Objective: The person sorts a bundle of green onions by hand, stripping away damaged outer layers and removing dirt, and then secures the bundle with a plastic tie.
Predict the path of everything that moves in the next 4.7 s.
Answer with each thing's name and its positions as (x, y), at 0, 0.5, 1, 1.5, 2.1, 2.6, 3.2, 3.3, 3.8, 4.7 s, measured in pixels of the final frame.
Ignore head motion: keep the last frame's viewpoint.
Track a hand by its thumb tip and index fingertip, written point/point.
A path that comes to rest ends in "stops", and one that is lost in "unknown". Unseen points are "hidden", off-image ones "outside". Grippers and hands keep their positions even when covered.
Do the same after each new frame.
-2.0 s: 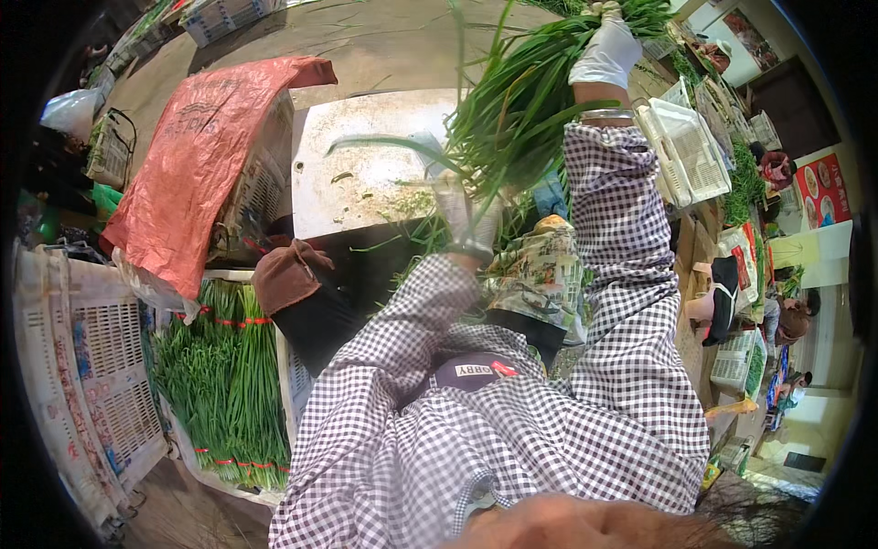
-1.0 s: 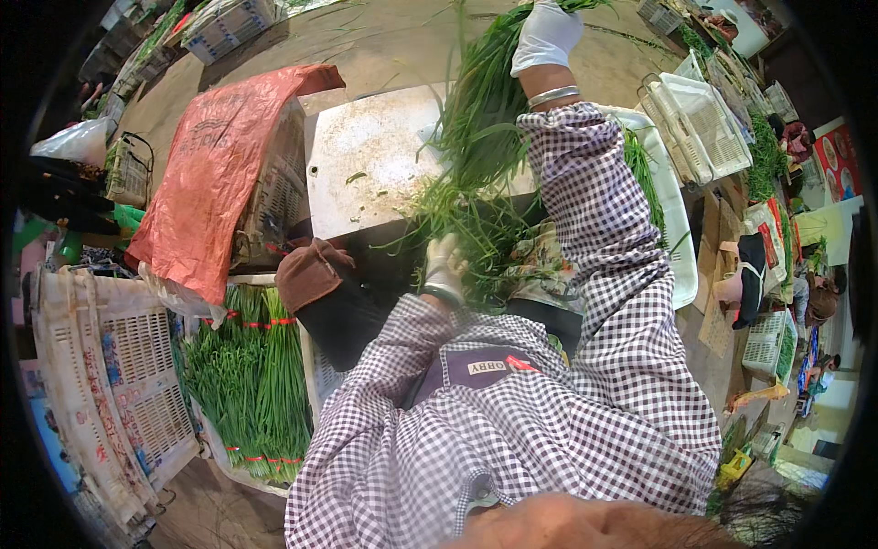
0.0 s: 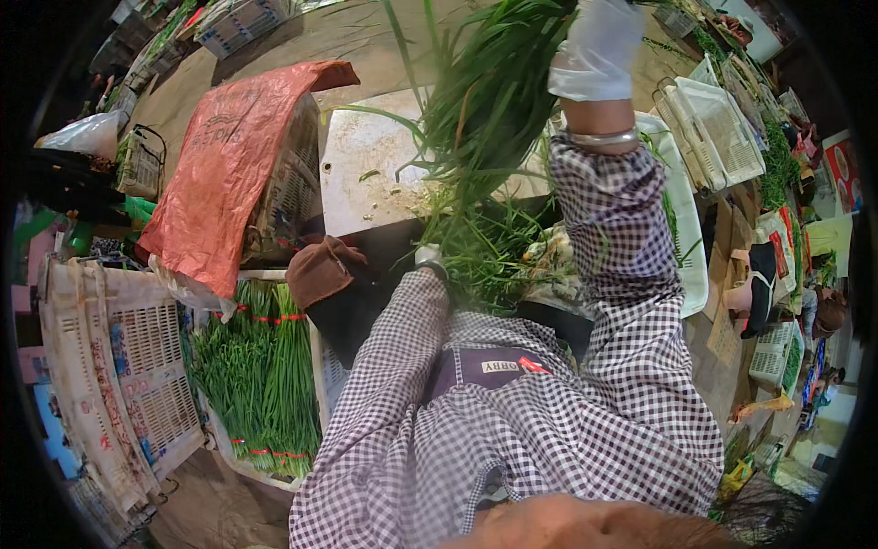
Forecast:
bunch of green onions: (494, 85) (543, 139) (587, 130) (580, 94) (580, 155) (608, 131) (585, 150) (582, 154) (580, 159) (574, 161)
left hand: (435, 229)/(444, 227) (440, 211)/(487, 203) (494, 265)/(510, 245) (495, 257)/(490, 238) (452, 206)/(502, 206) (460, 295)/(462, 271) (502, 217)/(511, 212) (504, 221)/(511, 215) (519, 239)/(515, 223) (440, 209)/(476, 196)
right hand: outside/(564, 1) (641, 29)/(627, 33) (672, 37)/(658, 39) (678, 16)/(656, 12) (686, 56)/(680, 71) (693, 50)/(680, 53) (677, 57)/(668, 66) stops

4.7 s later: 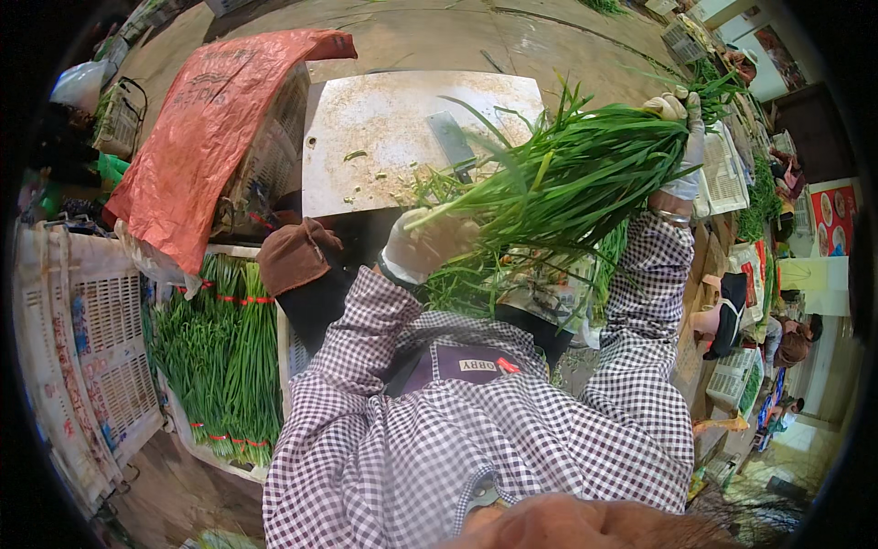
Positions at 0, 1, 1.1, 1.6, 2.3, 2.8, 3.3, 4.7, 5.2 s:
bunch of green onions: (576, 174) (573, 173) (578, 172) (586, 174) (580, 173) (578, 174) (581, 174) (561, 183) (565, 130)
left hand: (432, 206)/(471, 196) (482, 247)/(492, 238) (488, 252)/(492, 248) (489, 240)/(493, 230) (482, 235)/(482, 222) (488, 239)/(484, 236) (472, 230)/(476, 219) (446, 220)/(489, 219) (435, 267)/(429, 239)
right hand: (696, 96)/(684, 100) (687, 85)/(676, 91) (690, 86)/(679, 92) (709, 93)/(698, 101) (704, 90)/(691, 98) (700, 89)/(687, 93) (704, 93)/(691, 98) (685, 86)/(669, 86) (639, 38)/(620, 41)

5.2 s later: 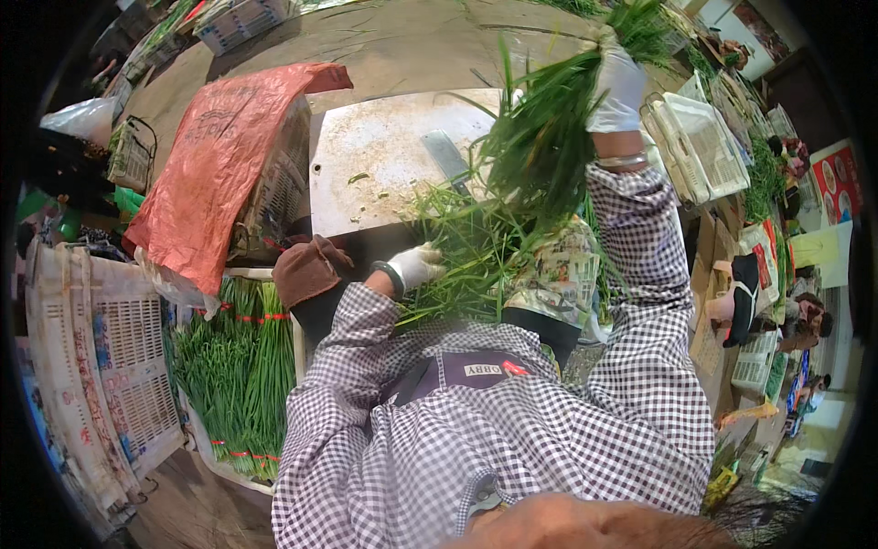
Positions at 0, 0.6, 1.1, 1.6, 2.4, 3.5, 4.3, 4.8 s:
bunch of green onions: (549, 130) (452, 147) (344, 211) (306, 245) (302, 257) (302, 261) (300, 267) (302, 273)
left hand: (443, 275)/(437, 250) (423, 66)/(436, 58) (243, 154)/(240, 147) (191, 214)/(199, 213) (188, 245)/(199, 241) (200, 260)/(211, 248) (189, 289)/(190, 273) (196, 300)/(198, 278)
right hand: (604, 32)/(588, 38) (387, 82)/(420, 45) (454, 243)/(445, 178) (431, 264)/(429, 254) (408, 288)/(399, 256) (445, 281)/(442, 283) (429, 247)/(428, 239) (386, 235)/(388, 227)

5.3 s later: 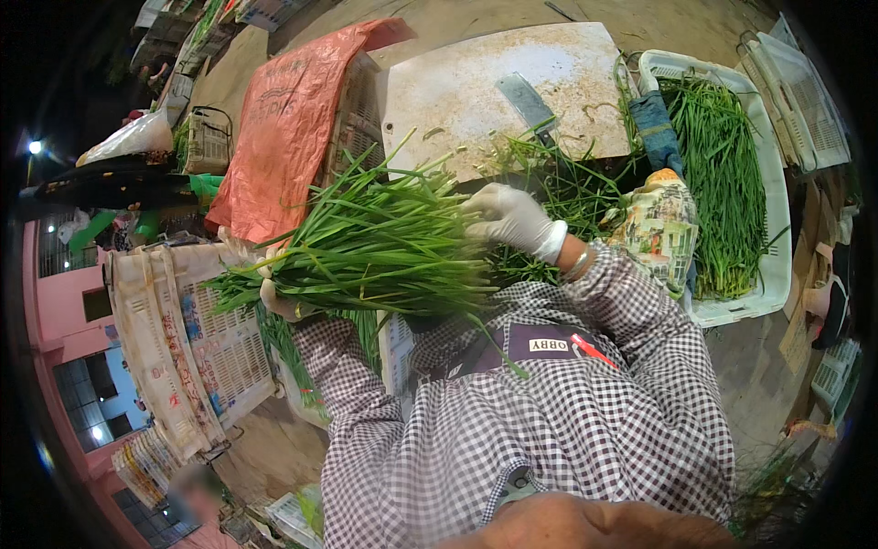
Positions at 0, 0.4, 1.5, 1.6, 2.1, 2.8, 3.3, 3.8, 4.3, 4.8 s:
bunch of green onions: (373, 251) (372, 256) (373, 274) (371, 274) (377, 288) (380, 289) stops
left hand: (268, 283)/(268, 260) (268, 289)/(264, 271) (258, 308)/(260, 301) (258, 310)/(259, 302) (263, 325)/(262, 317) (264, 328)/(262, 320) (264, 334)/(267, 325) (264, 333)/(262, 322) (262, 340)/(262, 330) (258, 329)/(260, 320)
right hand: (475, 231)/(473, 212) (510, 205)/(513, 193) (466, 193)/(458, 183) (450, 205)/(438, 195) (457, 231)/(453, 231) (483, 214)/(475, 207) (475, 248)/(474, 241) (488, 218)/(474, 199) (480, 219)/(475, 216) (465, 243)/(452, 237)

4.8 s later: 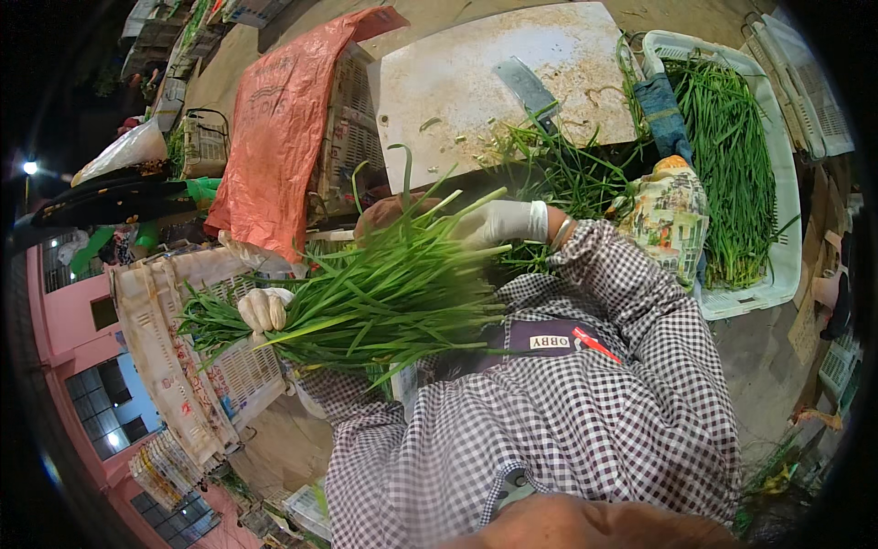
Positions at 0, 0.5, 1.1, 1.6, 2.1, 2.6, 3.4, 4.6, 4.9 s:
bunch of green onions: (380, 296) (369, 276) (372, 264) (369, 267) (371, 264) (371, 267) stops
left hand: (257, 342)/(257, 333) (257, 311)/(257, 303) (267, 292)/(264, 271) (264, 293)/(267, 271) (268, 291)/(266, 271) (269, 302)/(262, 286) (273, 299)/(260, 284) (264, 310)/(264, 295) (264, 304)/(266, 291)
right hand: (462, 242)/(449, 235) (471, 185)/(434, 194) (473, 211)/(472, 206) (448, 253)/(447, 245) (470, 212)/(471, 198) (518, 184)/(521, 178) (445, 234)/(453, 225) (439, 218)/(427, 212) (444, 219)/(432, 210)

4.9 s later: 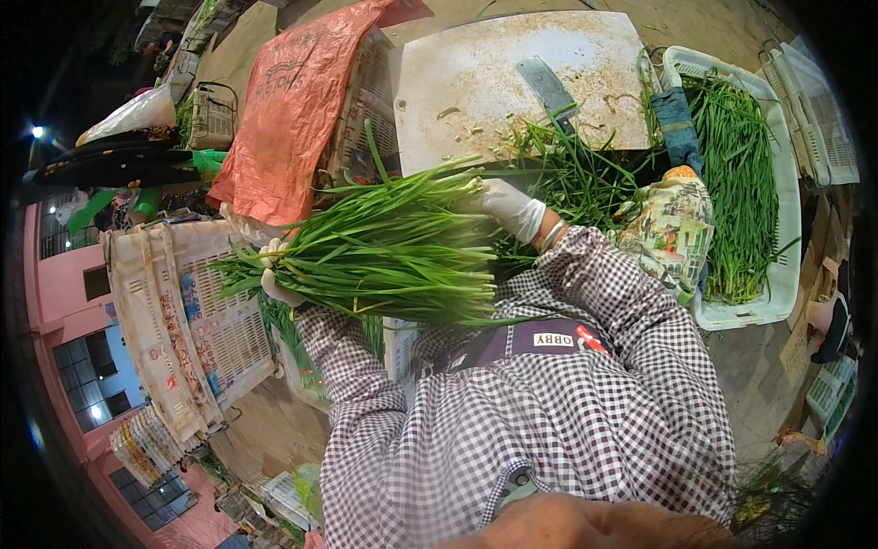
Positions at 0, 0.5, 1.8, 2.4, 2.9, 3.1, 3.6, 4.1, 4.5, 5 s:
bunch of green onions: (379, 250) (380, 247) (381, 227) (379, 218) (381, 223) (375, 233) (380, 227) stops
left hand: (267, 273)/(270, 260) (289, 271)/(275, 262) (316, 228)/(279, 248) (290, 258)/(280, 234) (279, 260)/(274, 234) (283, 259)/(277, 235) stops
right hand: (460, 204)/(447, 194) (507, 205)/(503, 182) (481, 217)/(482, 202) (465, 215)/(469, 204) (520, 197)/(536, 193) (473, 220)/(466, 214) (471, 227)/(451, 216) (487, 228)/(465, 207) (515, 210)/(500, 186) (472, 202)/(468, 205)

